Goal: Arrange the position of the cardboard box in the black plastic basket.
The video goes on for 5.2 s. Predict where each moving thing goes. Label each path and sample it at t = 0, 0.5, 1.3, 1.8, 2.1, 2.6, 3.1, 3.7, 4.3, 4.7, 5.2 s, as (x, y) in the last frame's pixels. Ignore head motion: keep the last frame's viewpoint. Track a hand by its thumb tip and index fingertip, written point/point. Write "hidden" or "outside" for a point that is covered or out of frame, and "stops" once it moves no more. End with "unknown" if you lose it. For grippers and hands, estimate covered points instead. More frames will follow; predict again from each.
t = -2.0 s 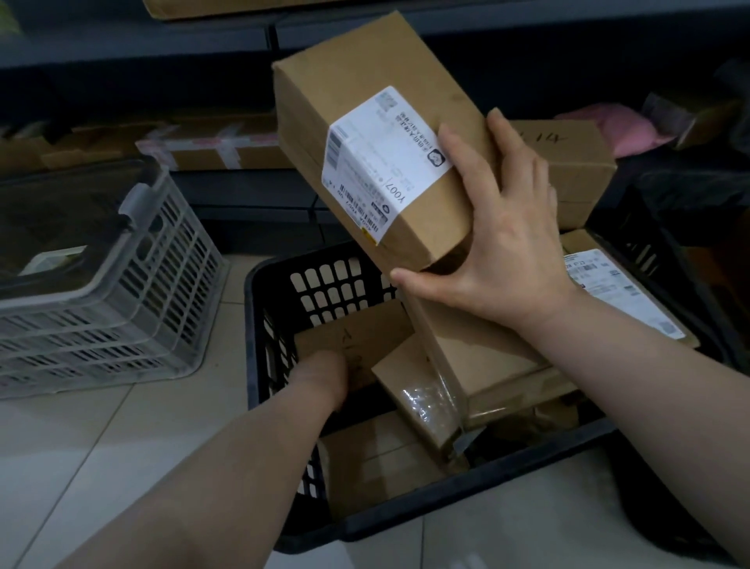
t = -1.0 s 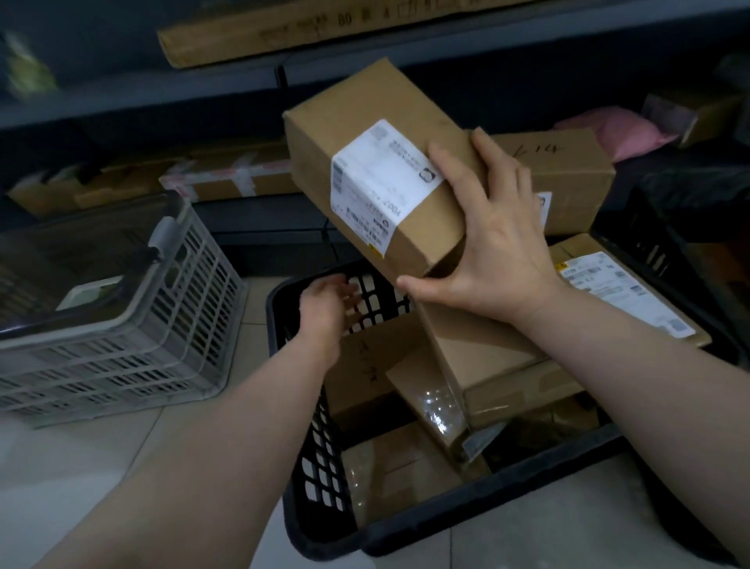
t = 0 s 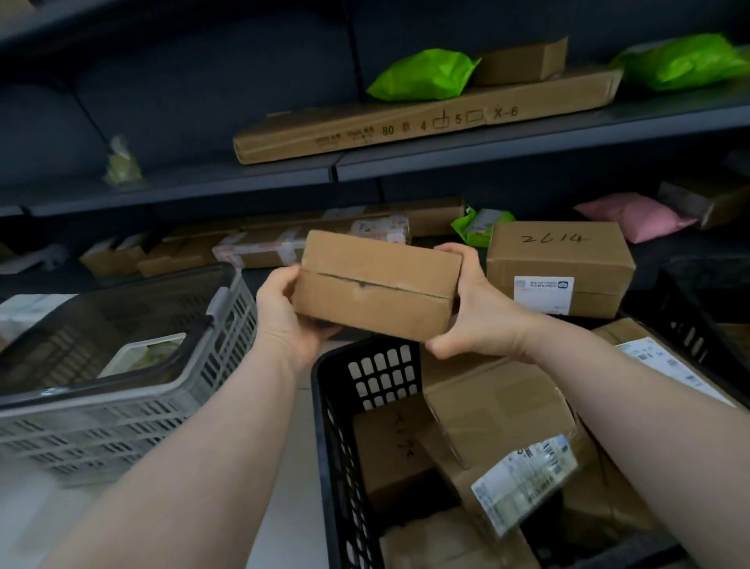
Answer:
cardboard box marked 2617: (377, 285) (399, 299) (377, 343) (423, 412) (423, 404) (475, 400) stops
cardboard box marked 2615: (492, 399) (492, 399) (507, 390) (560, 363) (537, 361) (550, 357) (506, 382) (524, 423) (388, 397) stops
taped cardboard box marked 2613: (498, 475) (498, 475) (498, 475) (498, 475) (498, 475) (571, 500) (501, 557) stops
cardboard box marked 2618: (659, 366) (659, 366) (659, 366) (659, 366) (659, 366) (659, 366) (659, 366) (690, 405) (688, 410) (645, 406) (611, 418)
left hand: (304, 261)/(325, 263) (396, 333)/(343, 278) (397, 358)/(344, 314) (417, 463)/(381, 356) (402, 440)/(390, 373) (535, 541)/(492, 405) (372, 322)/(376, 315) (567, 392)/(522, 321) (479, 422)/(468, 336) (596, 466)/(568, 439) (551, 444)/(534, 426)
right hand: (424, 347)/(428, 247) (454, 338)/(419, 293) (435, 392)/(492, 303) (506, 383)/(517, 271) (523, 411)/(500, 288) (536, 397)/(507, 278) (511, 430)/(469, 299) (574, 354)/(569, 369) (588, 366)/(585, 330) (618, 414)/(679, 347) (626, 402)/(622, 371)

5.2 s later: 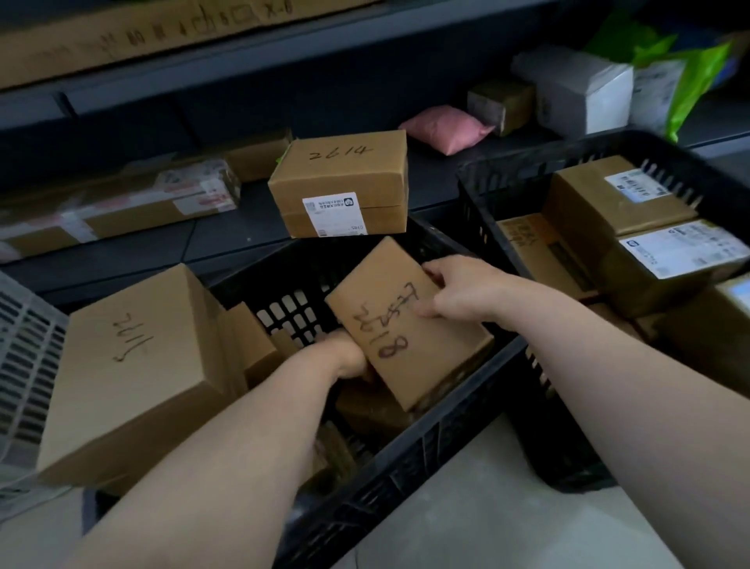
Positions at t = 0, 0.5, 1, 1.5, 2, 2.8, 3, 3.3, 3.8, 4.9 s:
cardboard box marked 2618: (407, 323) (387, 314) (387, 310) (422, 244) (459, 240) (424, 243) (407, 239) (420, 240) (426, 243) (398, 250)
small cardboard box with white label: (375, 411) (375, 411) (375, 411) (392, 370) (399, 340) (403, 365) (403, 392) (403, 391) (408, 381) (380, 354)
left hand: (376, 362)/(366, 349) (390, 305)/(351, 284) (306, 268)/(311, 283) (419, 363)/(358, 337) (380, 379)/(367, 312) (397, 390)/(370, 333) (402, 400)/(378, 345) (401, 414)/(363, 337) (383, 430)/(350, 342) (386, 375)/(340, 301)
right hand: (408, 305)/(413, 277) (430, 306)/(449, 236) (442, 356)/(376, 238) (459, 294)/(405, 156) (487, 293)/(440, 170) (447, 305)/(413, 167) (429, 301)/(397, 165) (445, 306)/(410, 170) (447, 306)/(420, 169) (418, 309)/(395, 181)

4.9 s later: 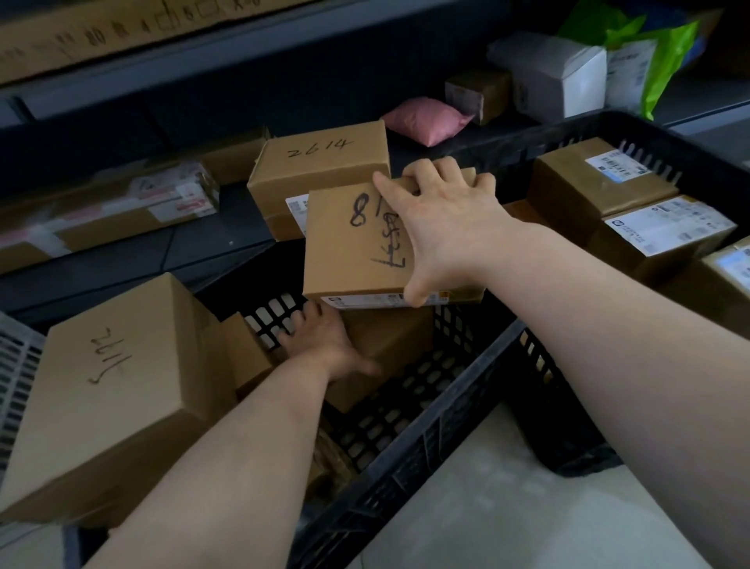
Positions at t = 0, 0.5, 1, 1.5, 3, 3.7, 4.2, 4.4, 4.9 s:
cardboard box marked 2615: (117, 393) (117, 393) (117, 393) (117, 393) (117, 393) (117, 393) (117, 393) (133, 401) (227, 269)
cardboard box marked 2614: (316, 171) (316, 171) (316, 171) (316, 171) (316, 171) (334, 265) (320, 330) (263, 332) (263, 332)
cardboard box marked 2618: (384, 241) (390, 243) (386, 253) (370, 254) (394, 403) stops
small cardboard box with white label: (373, 350) (396, 381) (400, 391) (396, 393) (353, 326) hidden hidden hidden hidden
left hand: (380, 371)/(328, 300) (380, 408)/(341, 350) (384, 338)/(357, 342) (408, 382)/(378, 374) (328, 319)/(329, 310) (287, 244)/(251, 253) (292, 247)/(280, 240) (161, 286)/(137, 274) (222, 189)/(177, 158)
right hand: (409, 301)/(377, 171) (415, 304)/(385, 169) (411, 314)/(374, 186) (389, 314)/(366, 182) (420, 315)/(410, 320) (396, 216)/(406, 216) (344, 265)/(322, 257) (208, 318)/(206, 309) (286, 198)/(315, 212)

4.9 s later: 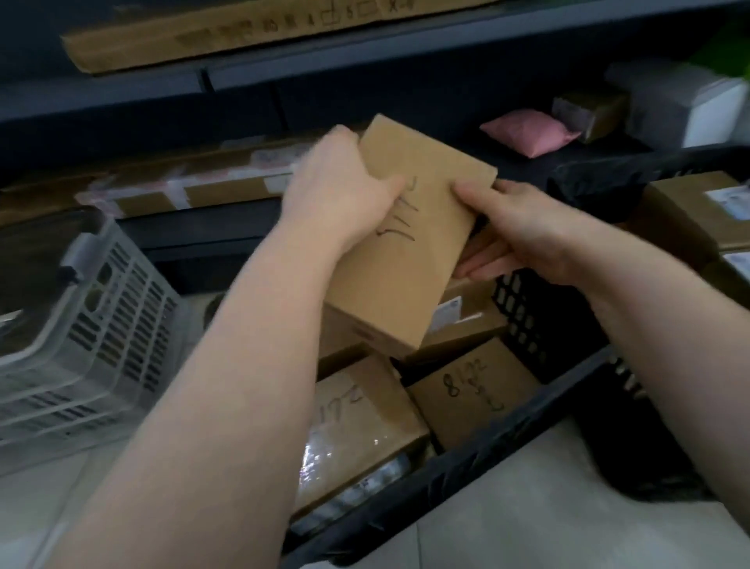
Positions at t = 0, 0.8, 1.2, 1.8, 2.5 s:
cardboard box marked 2615: (404, 235) (487, 371) (490, 347) stops
black plastic basket: (410, 381) (410, 381) (421, 369) (412, 376) (492, 350)
left hand: (406, 168)/(365, 138) (315, 302)/(305, 273) (288, 324)/(271, 273) (296, 314)/(272, 274) (350, 316)/(343, 310)
right hand: (453, 184)/(459, 201) (460, 390)/(434, 330) (498, 412)/(455, 426) (530, 404)/(489, 425) (591, 261)/(564, 252)

